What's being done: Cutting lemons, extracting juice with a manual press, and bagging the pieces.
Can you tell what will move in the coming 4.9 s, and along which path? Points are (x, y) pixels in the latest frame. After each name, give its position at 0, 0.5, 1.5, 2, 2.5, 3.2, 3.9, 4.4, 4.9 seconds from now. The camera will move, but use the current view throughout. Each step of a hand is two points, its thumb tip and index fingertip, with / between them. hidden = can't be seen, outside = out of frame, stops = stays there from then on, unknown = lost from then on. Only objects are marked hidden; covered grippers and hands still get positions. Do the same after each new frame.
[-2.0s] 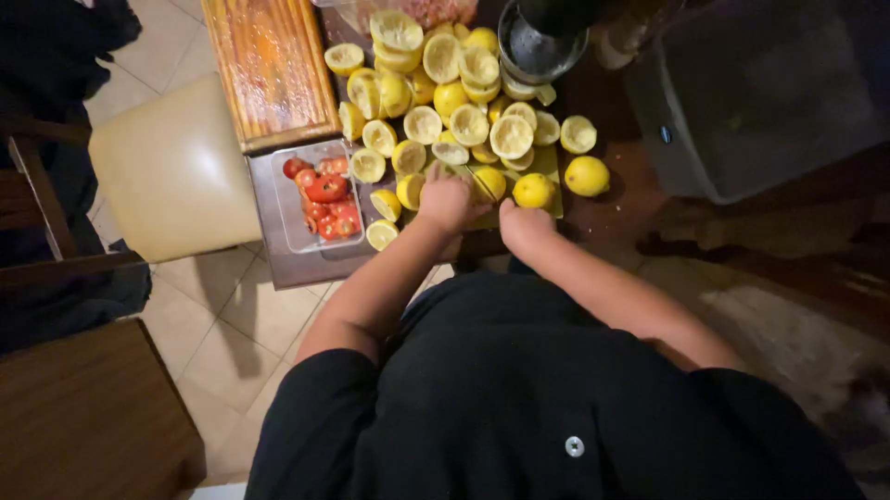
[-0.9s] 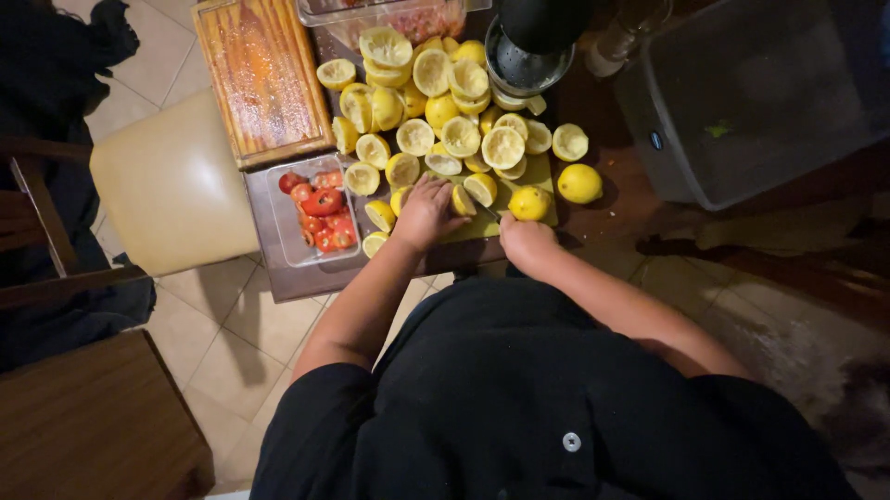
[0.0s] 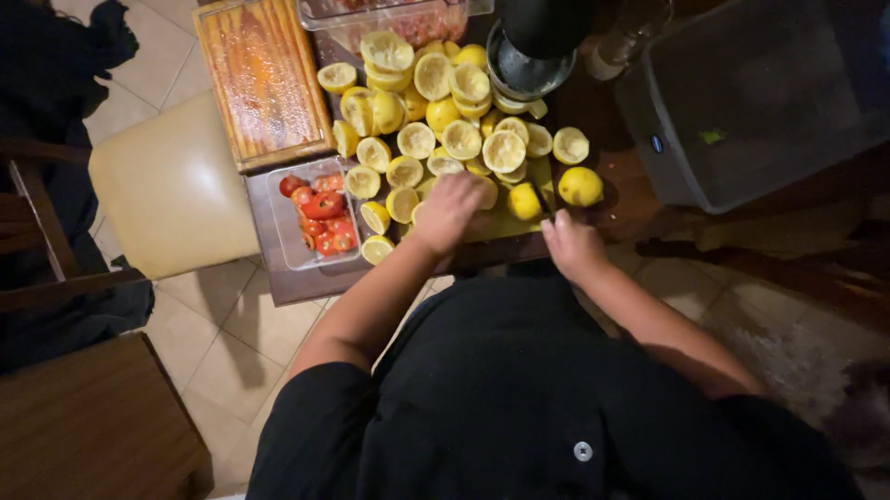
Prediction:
black-handled knife: (545, 203) (557, 217) (543, 220) (534, 215) (528, 213) (526, 215) (557, 217) (604, 153) (560, 170)
yellow lemon: (435, 206) (425, 222) stops
left hand: (488, 215)/(486, 188) (533, 230)/(511, 188) (521, 224)/(501, 186) (520, 221)/(499, 190) (504, 205)/(499, 195) (514, 220)/(497, 187) (528, 228)/(524, 177) (525, 206)/(522, 181) (489, 200)/(490, 191)
right hand: (541, 226)/(556, 225) (557, 244)/(576, 249) (553, 245)/(570, 248) (551, 243)/(564, 245) (542, 233)/(551, 230) (542, 239)/(550, 239) (568, 231)/(577, 233) (582, 200)/(620, 161) (581, 211)/(603, 180)

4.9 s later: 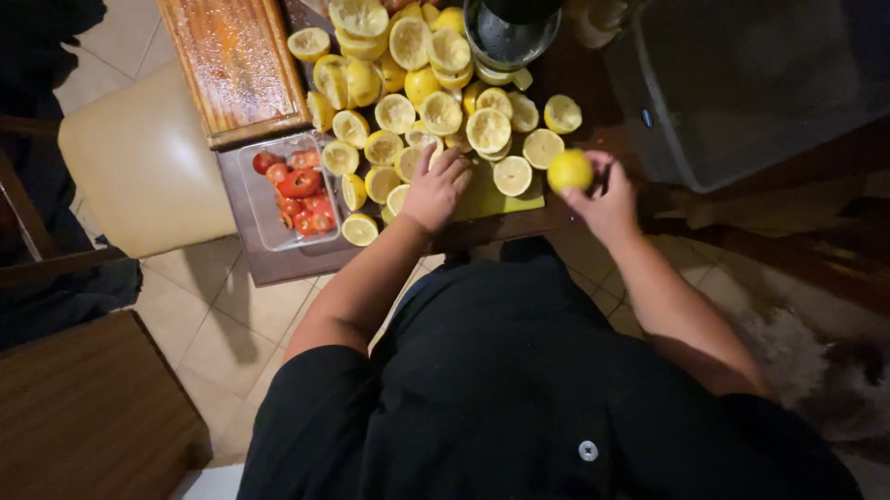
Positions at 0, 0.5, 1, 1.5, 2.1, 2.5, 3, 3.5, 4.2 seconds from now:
black-handled knife: (543, 148) (502, 164) (505, 221) (510, 215) (507, 206) (502, 200) (499, 197) (496, 195) hidden
yellow lemon: (570, 172) (480, 200) (484, 192) (494, 191) (499, 188) (500, 189) (498, 189) (496, 189) (490, 161)
left hand: (468, 180)/(469, 171) (482, 230)/(467, 183) (488, 219)/(466, 177) (500, 223)/(471, 181) (487, 217)/(477, 180) (487, 199)/(476, 179) (498, 215)/(476, 168) (492, 217)/(479, 175) (490, 184)/(479, 135)
right hand: (564, 192)/(587, 159) (504, 197)/(514, 183) (516, 245)/(532, 242) (518, 241)/(534, 243) (513, 230)/(529, 232) (512, 230)/(526, 215) (513, 225)/(516, 213) (508, 226)/(516, 206) (514, 225)/(516, 230)

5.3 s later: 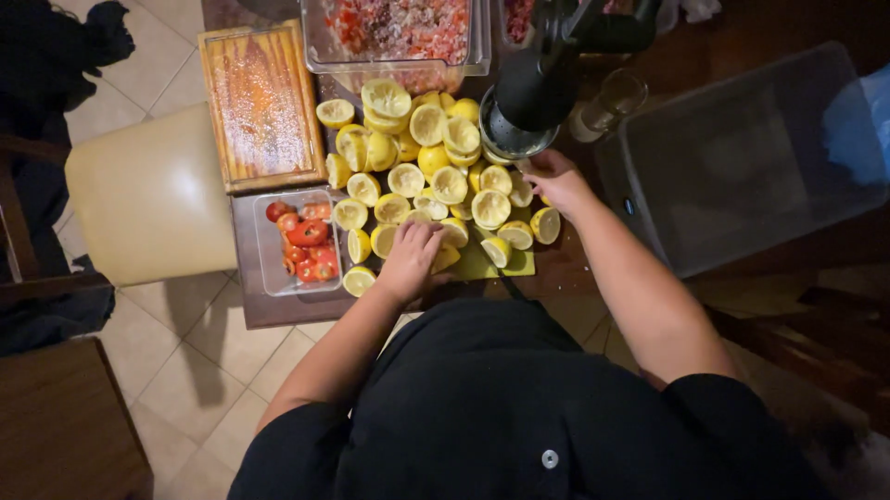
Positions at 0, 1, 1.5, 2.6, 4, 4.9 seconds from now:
pale yellow plastic cup: (506, 156) (516, 160) (533, 169) (661, 107) outside outside
left hand: (449, 281)/(447, 232) (461, 265)/(454, 228) (475, 264)/(469, 227) (539, 198)/(528, 177) outside outside
right hand: (519, 172)/(528, 156) (529, 166)/(523, 175) (544, 190)/(537, 195) (683, 141)/(674, 137) outside outside

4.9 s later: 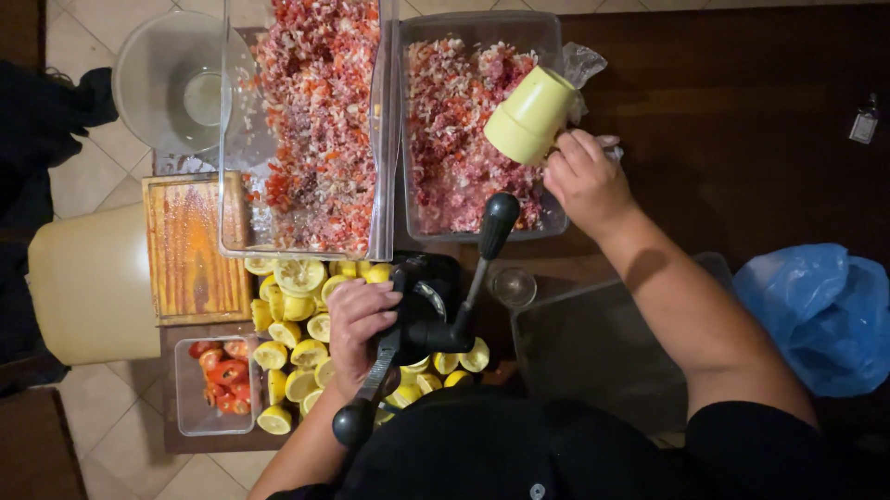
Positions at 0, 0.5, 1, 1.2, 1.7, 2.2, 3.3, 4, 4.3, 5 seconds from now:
pale yellow plastic cup: (530, 115) (550, 148) (516, 307) (493, 360) (452, 336) (409, 327) stops
black manual citrus press: (421, 308) (421, 308) (421, 308) (421, 308) (421, 308) (421, 308) (443, 271) (420, 310) (427, 301) (421, 309)
left hand: (396, 350)/(396, 320) (396, 386)/(396, 324) (332, 447)/(300, 377) (313, 469)/(285, 406) outside/(233, 474) outside/(223, 498) outside/(220, 496) outside/(220, 486) outside/(221, 485) (336, 445)/(335, 417)
right hand: (545, 163)/(555, 156) (552, 186)/(561, 189) (553, 324)/(550, 326) (525, 370)/(518, 369) (474, 346)/(472, 339) (431, 317)/(432, 319) (471, 271)/(468, 263) (443, 305)/(427, 297) (454, 310)/(433, 300) (416, 387)/(413, 378)

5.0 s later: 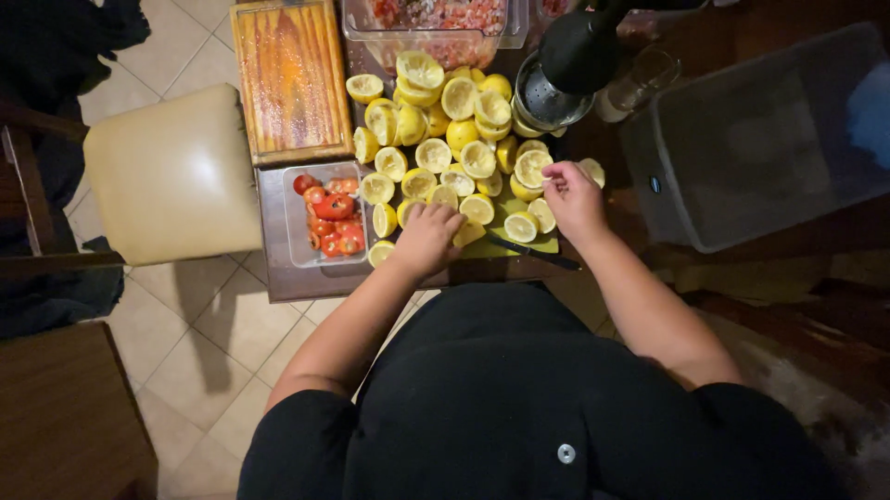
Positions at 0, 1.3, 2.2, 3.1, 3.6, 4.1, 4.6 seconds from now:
black manual citrus press: (574, 58) (574, 58) outside outside outside (630, 18) (624, 32)
left hand: (463, 252)/(462, 221) (564, 141)/(548, 67) outside outside outside outside (693, 12)/outside
right hand: (548, 182)/(546, 169) (554, 105)/(602, 51) outside outside outside/(785, 64) (757, 96)/(741, 24) (679, 123)/(678, 130)

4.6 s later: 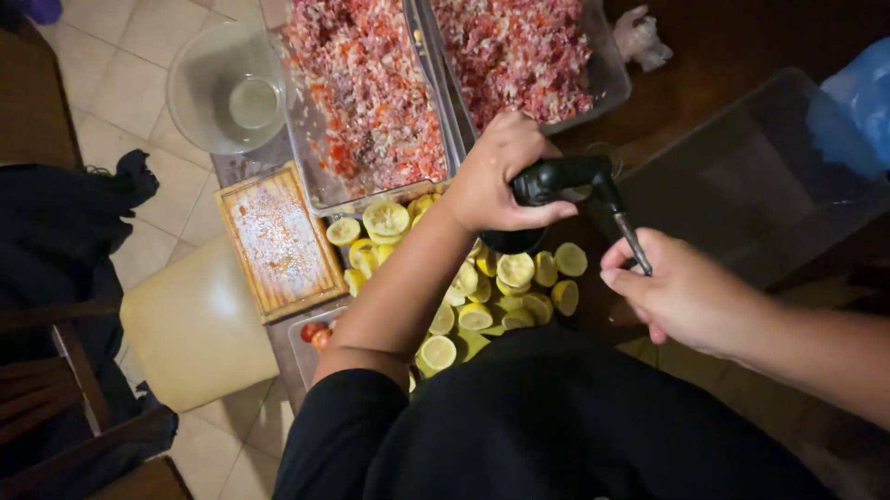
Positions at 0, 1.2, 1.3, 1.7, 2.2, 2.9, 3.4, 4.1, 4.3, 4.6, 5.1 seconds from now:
left hand: (576, 212)/(560, 167) (576, 192)/(563, 156) (576, 190)/(560, 155) (578, 189)/(562, 153) (577, 187)/(565, 149) (579, 189)/(570, 154) (576, 185)/(568, 149) (571, 190)/(560, 161) (564, 185)/(536, 167) (570, 192)/(538, 166) (500, 193)/(519, 117)
right hand: (606, 273)/(608, 277) (574, 266)/(598, 277) (575, 267)/(597, 276) (572, 264)/(594, 273) (574, 252)/(597, 264) (577, 254)/(597, 265) (622, 275)/(615, 226) (694, 118)/(665, 39) (591, 93)/(546, 118) (665, 203)/(628, 156) (689, 76)/(655, 59)

